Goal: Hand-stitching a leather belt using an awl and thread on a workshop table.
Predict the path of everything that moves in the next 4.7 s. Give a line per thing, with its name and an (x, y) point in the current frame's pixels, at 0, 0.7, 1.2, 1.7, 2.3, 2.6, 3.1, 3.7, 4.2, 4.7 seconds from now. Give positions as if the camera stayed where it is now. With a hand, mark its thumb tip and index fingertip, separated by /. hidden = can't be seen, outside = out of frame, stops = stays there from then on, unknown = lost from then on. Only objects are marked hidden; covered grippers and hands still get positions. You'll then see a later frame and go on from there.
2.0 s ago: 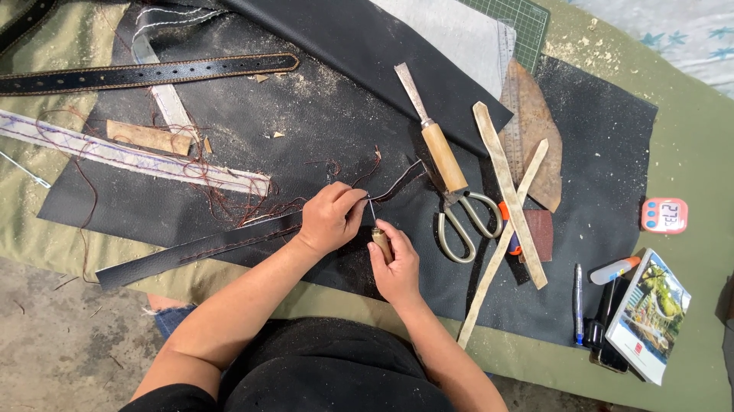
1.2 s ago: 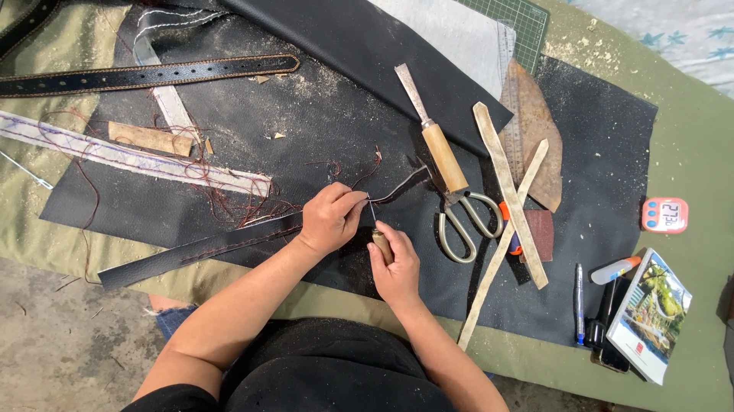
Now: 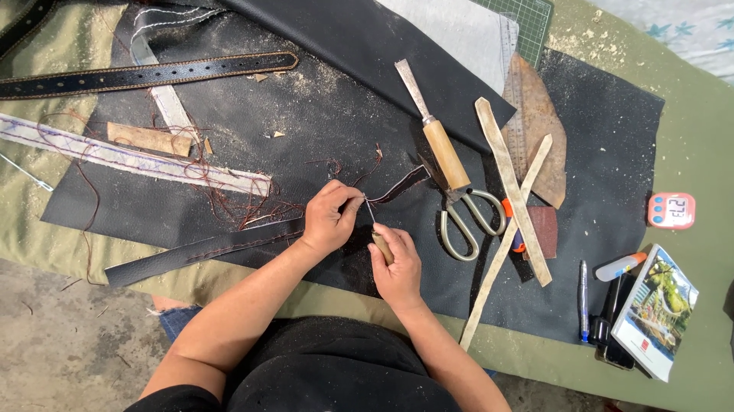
wooden-handled awl: (380, 240) (379, 243) (386, 248) (394, 247) (393, 255) (391, 253) (383, 246) (391, 255) (388, 244) (382, 233)
reddish-brown stitching thread: (367, 200) (367, 200) (367, 200) (367, 200) (367, 200) (367, 200) (371, 208) (372, 212) (365, 194) (352, 193)
left hand: (360, 194)/(362, 198) (359, 195)/(360, 199) (362, 202)/(363, 206) (365, 206)/(366, 202) (370, 210)/(371, 214) (367, 209)/(368, 209) (359, 200)/(360, 204) (360, 201)/(363, 203) (360, 203)/(365, 194) (357, 200)/(362, 197)
right hand: (372, 245)/(374, 224) (373, 247)/(373, 227) (382, 257)/(381, 236) (389, 255)/(391, 232) (386, 261)/(390, 241) (385, 258)/(387, 238) (381, 254)/(378, 232) (386, 265)/(388, 240) (385, 253)/(387, 228) (378, 242)/(382, 218)

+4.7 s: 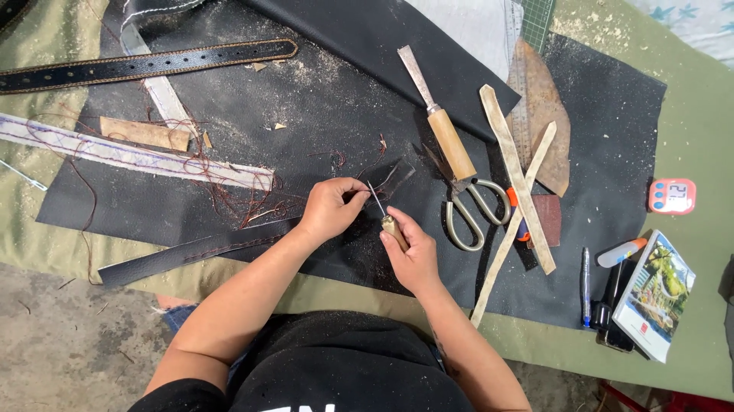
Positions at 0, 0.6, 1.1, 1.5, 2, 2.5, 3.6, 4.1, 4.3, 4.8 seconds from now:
wooden-handled awl: (390, 225) (401, 240) (399, 249) (398, 256) stops
right hand: (386, 235)/(389, 210) (399, 249)/(399, 222) (397, 206)/(401, 192) (383, 189)/(383, 188) (390, 189)/(388, 184) (380, 199)/(379, 191) (379, 201)/(374, 200) stops

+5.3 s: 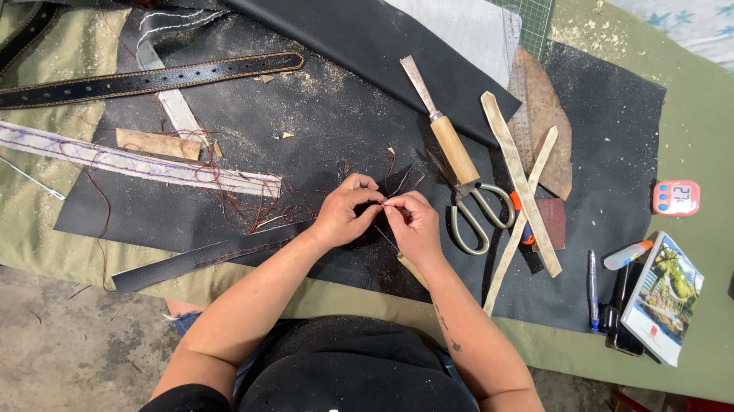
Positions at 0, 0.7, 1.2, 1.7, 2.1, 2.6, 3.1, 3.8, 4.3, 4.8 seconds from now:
reddish-brown stitching thread: (383, 204) (385, 205) (389, 204) (382, 202) (383, 202) (384, 205) (382, 209) (382, 202) (385, 207) (406, 229)
right hand: (388, 209)/(383, 206) (388, 211)/(385, 210) (399, 208)/(395, 206) (388, 217)/(382, 204) (387, 211)/(387, 201) (387, 213)/(387, 204) (382, 217)/(383, 211) (387, 207)/(385, 197) (390, 218)/(390, 219) (436, 272)/(442, 279)

